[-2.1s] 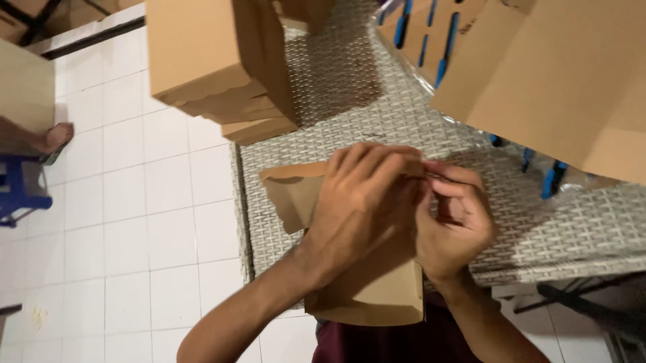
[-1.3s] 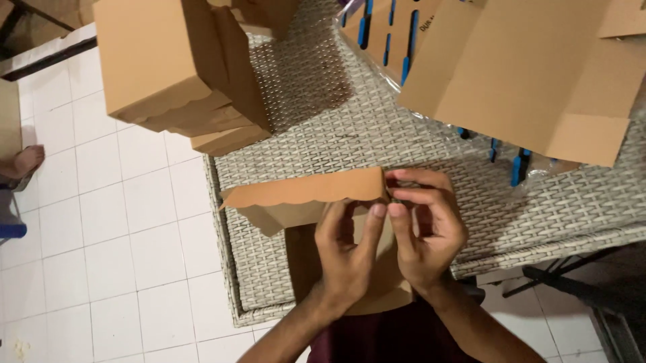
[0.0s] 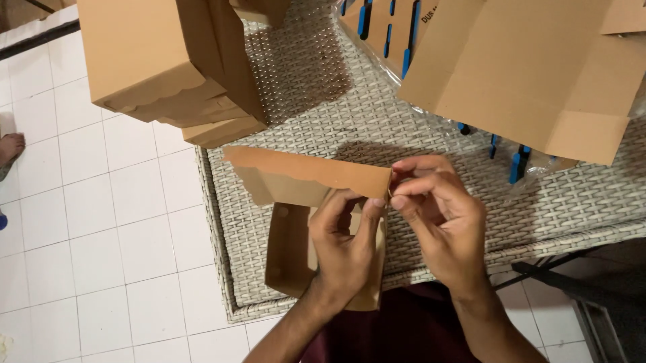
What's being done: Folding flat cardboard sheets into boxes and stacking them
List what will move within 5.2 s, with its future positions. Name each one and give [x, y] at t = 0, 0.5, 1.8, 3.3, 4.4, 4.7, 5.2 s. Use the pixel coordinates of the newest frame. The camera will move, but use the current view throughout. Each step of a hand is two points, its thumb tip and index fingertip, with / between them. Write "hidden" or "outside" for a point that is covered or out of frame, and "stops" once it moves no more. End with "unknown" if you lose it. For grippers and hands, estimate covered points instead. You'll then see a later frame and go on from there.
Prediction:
brown cardboard box with scalloped lid: [308, 216] [304, 212] [302, 216] [309, 226] [311, 234] [315, 233] [329, 239]
left hand: [377, 198]/[375, 197] [375, 199]/[368, 198] [379, 217]/[376, 212] [405, 228]/[398, 224] [407, 217]/[403, 210] [412, 212]/[406, 212] [416, 233]/[422, 207]
right hand: [396, 198]/[394, 196] [390, 197]/[397, 174] [389, 206]/[390, 203] [415, 207]/[408, 203] [432, 217]/[418, 210] [439, 220]/[423, 211] [450, 216]/[426, 210]

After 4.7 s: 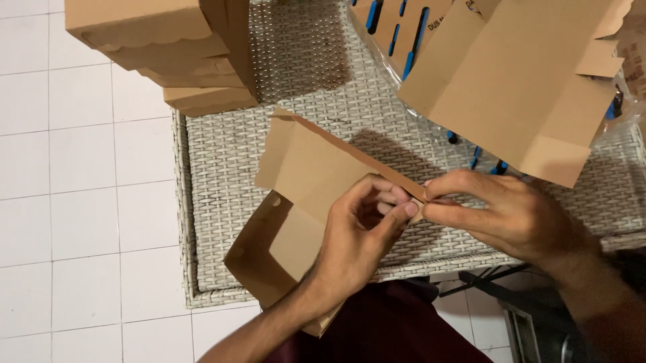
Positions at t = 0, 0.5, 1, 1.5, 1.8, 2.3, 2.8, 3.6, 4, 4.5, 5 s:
brown cardboard box with scalloped lid: [313, 216] [327, 223] [323, 215] [334, 221] [348, 212] [372, 203] [371, 201] [360, 190] [359, 164] [364, 156] [366, 142]
left hand: [417, 204]/[410, 204] [421, 225]/[427, 200] [409, 202]/[414, 177] [413, 224]/[435, 176] [407, 220]/[412, 170] [304, 177]/[279, 142] [295, 170]/[290, 150] [270, 164]/[263, 155] [275, 178]/[266, 166] [296, 189]/[292, 179] [293, 181]/[294, 170]
right hand: [440, 216]/[426, 205] [449, 213]/[427, 205] [420, 193]/[432, 176] [441, 182]/[435, 187] [452, 164]/[451, 167] [474, 140]/[473, 148] [477, 131]/[471, 145] [411, 192]/[436, 168] [410, 149]/[427, 131] [325, 173]/[324, 165] [327, 172]/[363, 155]

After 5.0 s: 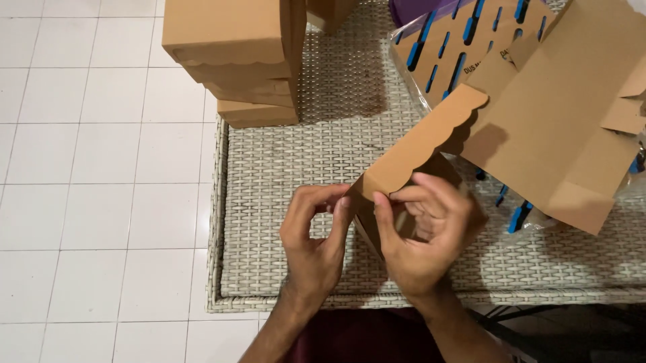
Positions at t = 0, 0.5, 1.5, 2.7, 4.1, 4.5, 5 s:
brown cardboard box with scalloped lid: [419, 171] [421, 176] [429, 181] [428, 180] [430, 180] stops
left hand: [345, 199]/[348, 189] [343, 194]/[349, 186] [374, 201]/[376, 193] [385, 209]/[385, 198] [379, 197]/[381, 192] [376, 195]/[379, 187] [381, 192]/[381, 189]
right hand: [377, 194]/[416, 182] [366, 193]/[388, 177] [405, 196]/[411, 181] [411, 200]/[430, 188] [404, 196]/[407, 189] [405, 199]/[411, 197] [398, 193]/[400, 192]

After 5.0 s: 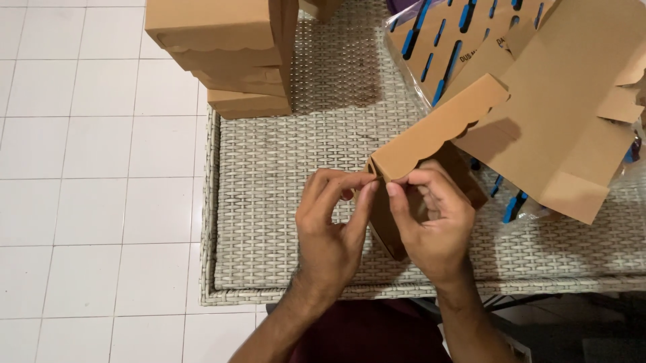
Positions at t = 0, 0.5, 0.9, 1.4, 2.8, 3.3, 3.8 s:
brown cardboard box with scalloped lid: [426, 164] [423, 158] [429, 164] [427, 159] [434, 161] [434, 155] [437, 154]
left hand: [374, 182]/[373, 178] [369, 180]/[369, 175] [370, 178]/[370, 174] [372, 184]/[372, 180] [383, 184]/[383, 178] [381, 181]/[381, 180] [395, 186]/[381, 180]
right hand: [390, 182]/[392, 181] [384, 180]/[389, 175] [375, 183]/[381, 179] [389, 183]/[391, 180] [393, 183]/[395, 183] [390, 171]/[387, 166] [395, 176]/[385, 168]

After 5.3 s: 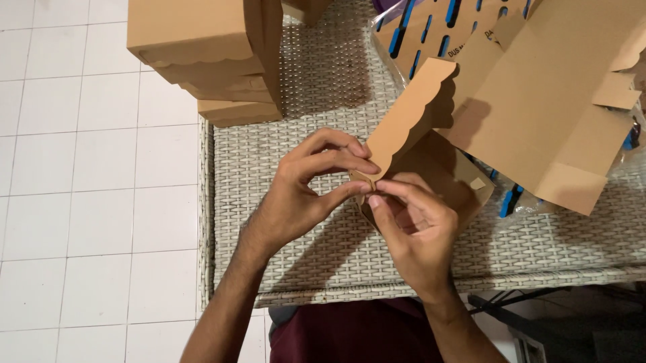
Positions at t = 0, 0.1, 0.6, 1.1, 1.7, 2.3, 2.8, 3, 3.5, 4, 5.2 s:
brown cardboard box with scalloped lid: [422, 151] [422, 151] [419, 152] [419, 153] [417, 167] [421, 175] [422, 175] [409, 174] [401, 180] [401, 179] [405, 172]
left hand: [372, 191]/[376, 171] [373, 193]/[379, 174] [376, 192]/[377, 169] [368, 183]/[364, 157] [353, 186]/[339, 148] [365, 216]/[357, 211] [366, 212]/[358, 208] [350, 198]/[343, 196] [333, 183]/[334, 183] [326, 187]/[331, 189] [336, 224]/[328, 229]
right hand: [373, 199]/[371, 186] [372, 197]/[369, 189] [372, 190]/[370, 190] [368, 179]/[369, 183] [399, 205]/[409, 182] [476, 199]/[478, 198] [476, 200]/[474, 206] [462, 212]/[469, 219] [446, 202]/[458, 212] [437, 171]/[451, 190] [446, 168]/[456, 193]

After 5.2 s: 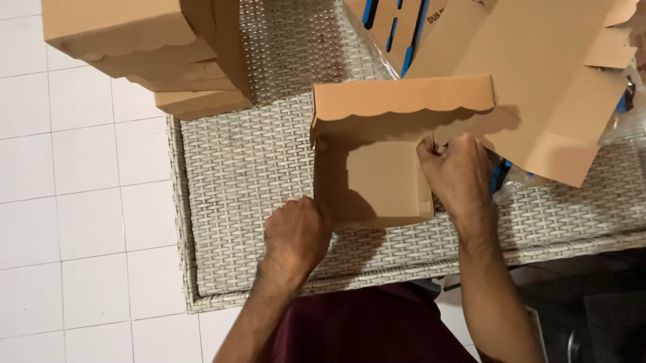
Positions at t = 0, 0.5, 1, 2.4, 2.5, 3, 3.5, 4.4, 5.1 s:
brown cardboard box with scalloped lid: [384, 153] [382, 150] [376, 149] [374, 180] [370, 182] [368, 184] [369, 181] [376, 170] [380, 171]
left hand: [315, 214]/[309, 219] [319, 149]/[310, 147] [309, 152]/[306, 141] [297, 195]/[309, 140] [288, 192]/[304, 145] [283, 197]/[307, 201] [316, 207]/[305, 205] [311, 199]/[301, 182] [324, 200]/[315, 164]
right hand: [428, 145]/[439, 171] [425, 145]/[441, 166] [420, 146]/[439, 168] [425, 195]/[428, 153] [447, 187]/[428, 156] [442, 238]/[440, 187] [432, 223]/[426, 216] [423, 222]/[418, 222] [428, 228]/[418, 218]

